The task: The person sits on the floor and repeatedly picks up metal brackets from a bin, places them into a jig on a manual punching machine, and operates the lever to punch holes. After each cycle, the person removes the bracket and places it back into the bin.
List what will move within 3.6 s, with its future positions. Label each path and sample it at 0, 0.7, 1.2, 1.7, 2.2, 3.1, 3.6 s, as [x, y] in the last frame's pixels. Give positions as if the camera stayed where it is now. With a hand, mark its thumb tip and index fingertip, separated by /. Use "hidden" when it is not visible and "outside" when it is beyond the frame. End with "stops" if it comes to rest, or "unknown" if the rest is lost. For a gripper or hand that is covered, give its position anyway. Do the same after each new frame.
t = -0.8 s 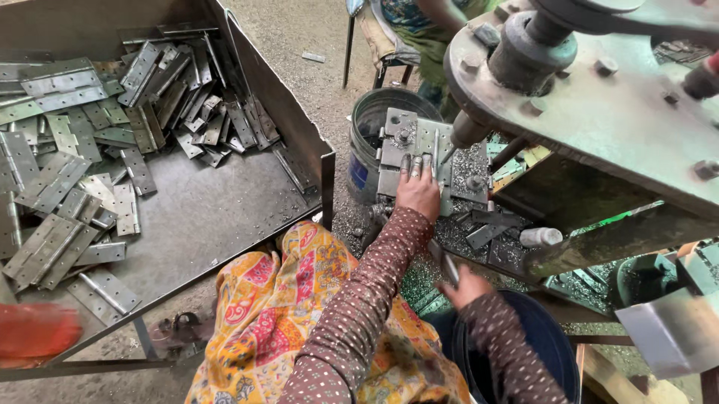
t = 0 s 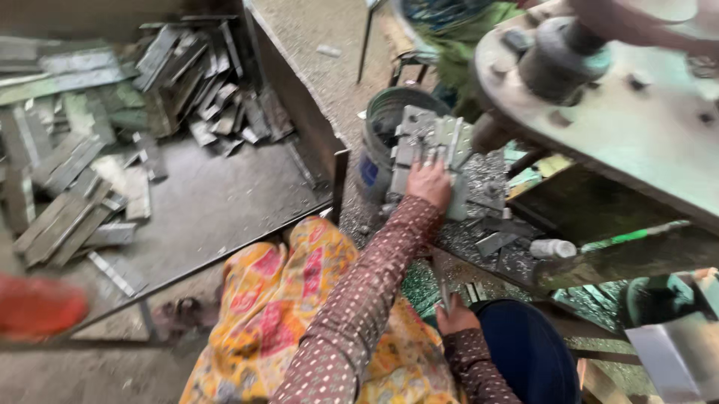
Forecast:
steel hinge with holes: [449, 150] [454, 146] [454, 146] [454, 146] [454, 146] [460, 135] [458, 132]
steel hinge with holes: hidden hidden [240, 118] [253, 171] [399, 224] [455, 186] [453, 180]
metal machine lever: [443, 286] [487, 268] [487, 268] [487, 268] [453, 263] [454, 282] [457, 273]
left hand: [445, 188]/[441, 187] [273, 177]/[261, 161] [236, 128]/[232, 116] [238, 184]/[227, 171] [371, 230]/[365, 216] [446, 217]/[445, 205] [450, 206]/[447, 196]

